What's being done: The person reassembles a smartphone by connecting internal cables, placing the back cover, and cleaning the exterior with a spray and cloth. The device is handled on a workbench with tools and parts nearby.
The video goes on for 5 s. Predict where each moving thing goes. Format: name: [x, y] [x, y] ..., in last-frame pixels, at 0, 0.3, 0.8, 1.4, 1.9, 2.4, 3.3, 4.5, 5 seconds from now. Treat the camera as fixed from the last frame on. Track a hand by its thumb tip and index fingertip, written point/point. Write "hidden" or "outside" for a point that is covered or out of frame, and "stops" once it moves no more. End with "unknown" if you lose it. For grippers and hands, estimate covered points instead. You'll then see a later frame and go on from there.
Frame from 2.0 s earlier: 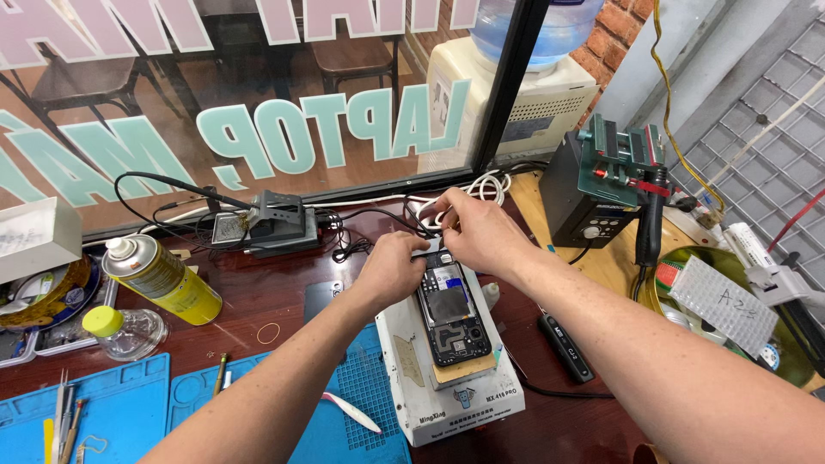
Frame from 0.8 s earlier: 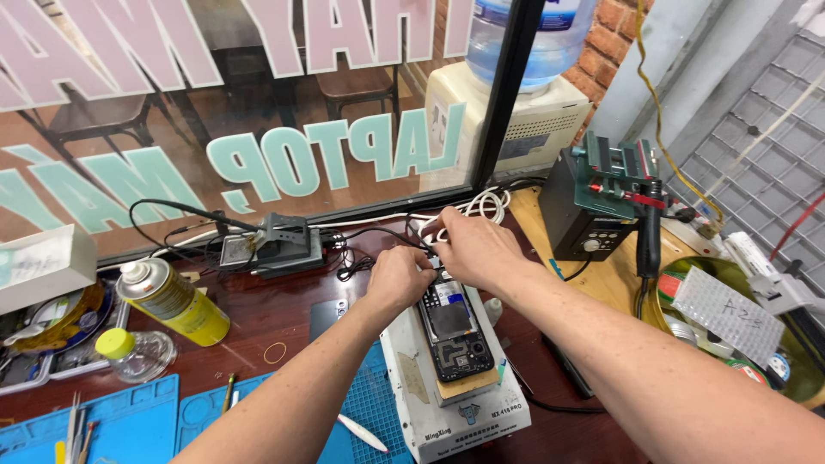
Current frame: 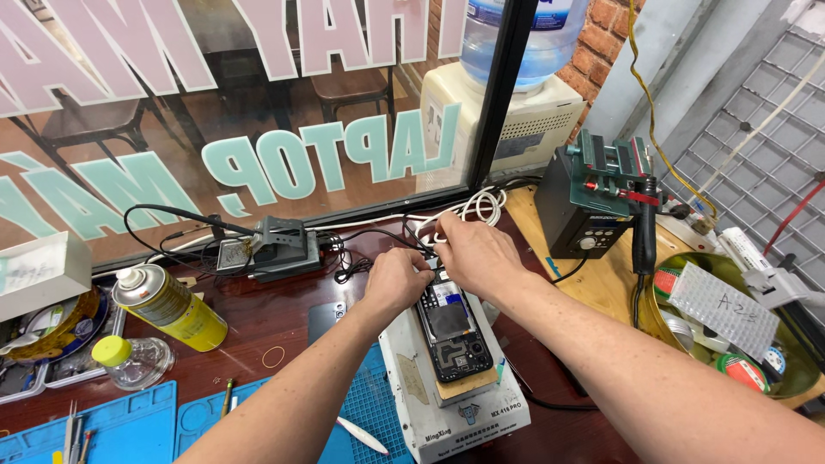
left hand: [430, 276]/[426, 271] [430, 277]/[424, 272] [370, 300]/[374, 290] [401, 320]/[397, 295] [399, 325]/[391, 295] [395, 315]/[396, 296] [394, 316]/[401, 308] [400, 257]/[402, 251] [404, 254]/[409, 251]
right hand: [442, 246]/[446, 232] [443, 246]/[445, 234] [441, 251]/[443, 241] [450, 248]/[455, 241] [449, 248]/[453, 241] [452, 251]/[458, 243] [449, 251]/[455, 243] [451, 226]/[453, 217] [455, 231]/[457, 224]

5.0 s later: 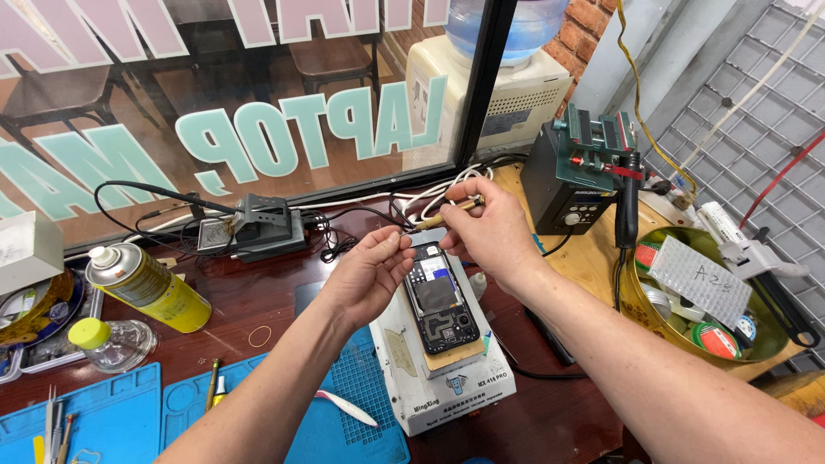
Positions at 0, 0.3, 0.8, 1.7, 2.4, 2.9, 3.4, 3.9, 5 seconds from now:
left hand: [392, 233]/[397, 230] [404, 242]/[406, 237] [425, 236]/[431, 215] [412, 256]/[437, 219] [413, 269]/[426, 252] [412, 272]/[427, 257] [411, 272]/[426, 260] [414, 274]/[429, 256] [387, 247]/[404, 227]
right hand: [444, 208]/[445, 200] [449, 218]/[452, 207] [456, 202]/[451, 187] [443, 218]/[438, 206] [433, 212]/[437, 198] [432, 217]/[433, 206] [423, 221]/[433, 205] [436, 216]/[432, 197] [438, 223]/[434, 206]

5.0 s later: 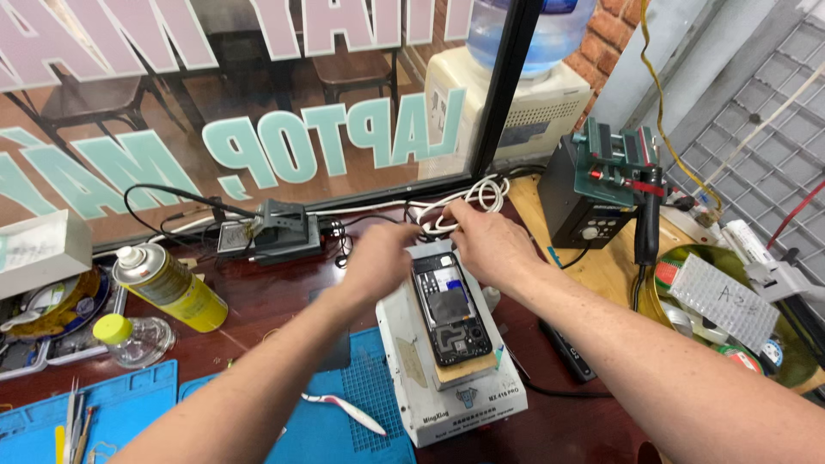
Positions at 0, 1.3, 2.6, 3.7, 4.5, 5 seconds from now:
brass precision screwdriver: hidden hidden [470, 224] [462, 227] [464, 239] hidden
left hand: [404, 256]/[421, 237] [401, 299]/[403, 296] [413, 244]/[422, 252] [423, 249]/[428, 260] [434, 264]/[454, 260] [415, 252]/[432, 233]

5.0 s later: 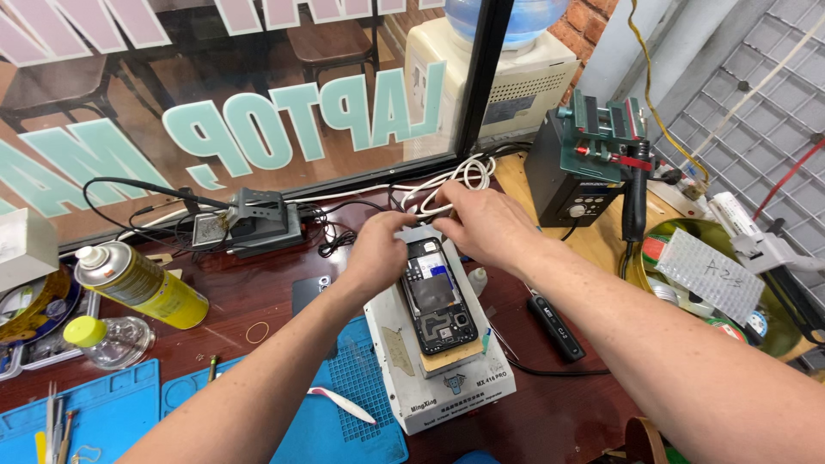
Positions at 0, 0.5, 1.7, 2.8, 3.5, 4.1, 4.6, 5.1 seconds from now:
brass precision screwdriver: hidden hidden hidden hidden [522, 309] [514, 331] stops
small SIM card tray: [375, 265] [375, 265] [375, 265] [375, 265] [416, 255] [457, 244] [483, 261] [471, 282]
left hand: [397, 242]/[415, 221] [374, 257]/[376, 244] [400, 269]/[397, 247] [349, 275]/[348, 258] [382, 268]/[378, 256] [449, 248]/[447, 245] [424, 304]/[478, 267] [417, 312]/[468, 291]
right hand: [442, 225]/[447, 206] [445, 221]/[436, 207] [448, 223]/[445, 214] [440, 227]/[454, 224] [529, 315]/[533, 315] [485, 235]/[473, 241] [488, 257]/[485, 258] [476, 278]/[473, 280]

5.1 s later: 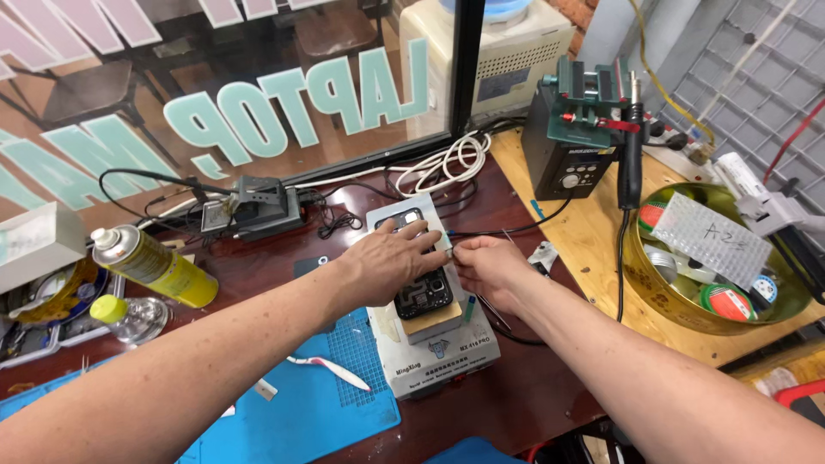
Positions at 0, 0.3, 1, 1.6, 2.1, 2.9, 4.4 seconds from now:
smartphone with open back: [419, 271] [420, 277] [382, 233] [381, 235] [383, 235] [391, 245] [408, 259]
small SIM card tray: [450, 253] hidden hidden [392, 173] [394, 177] hidden hidden
left hand: [395, 281]/[443, 259] [400, 273]/[438, 255] [388, 237]/[392, 221] [384, 236]/[390, 224] [386, 234]/[393, 225] [395, 237]/[401, 225] [385, 252]/[392, 249]
right hand: [456, 249]/[454, 252] [455, 253]/[455, 255] [460, 193]/[461, 194] [400, 170]/[397, 164] [400, 174]/[397, 167] [410, 181]/[403, 171] [422, 243]/[419, 240]

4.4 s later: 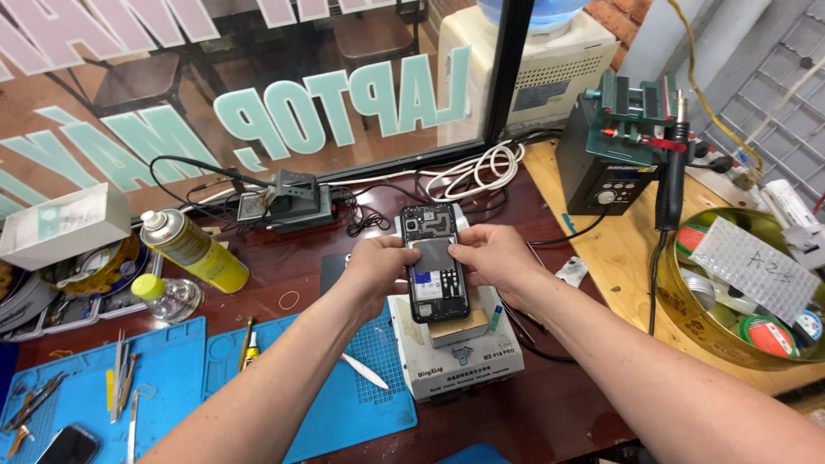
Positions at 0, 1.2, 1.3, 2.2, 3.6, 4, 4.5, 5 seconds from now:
yellow and white glue tube: [251, 351] [242, 388] [242, 389] [191, 285] [466, 218] [431, 203] [397, 186] [387, 193]
small white glue cap: hidden hidden hidden [275, 259] [341, 293] [371, 311] [369, 354] [369, 354]
left hand: [413, 253]/[420, 251] [277, 320]/[280, 317] [260, 335]/[261, 333] [289, 261]/[296, 260] [337, 289]/[343, 297] [368, 315]/[366, 317] [417, 266]/[385, 239] [430, 278]/[397, 232]
right hand: [451, 247]/[448, 244] [433, 234]/[436, 222] [413, 240]/[413, 231] [320, 262]/[324, 264] [444, 200]/[441, 202] [457, 213]/[457, 211] [427, 204]/[428, 202] [415, 207]/[419, 205]

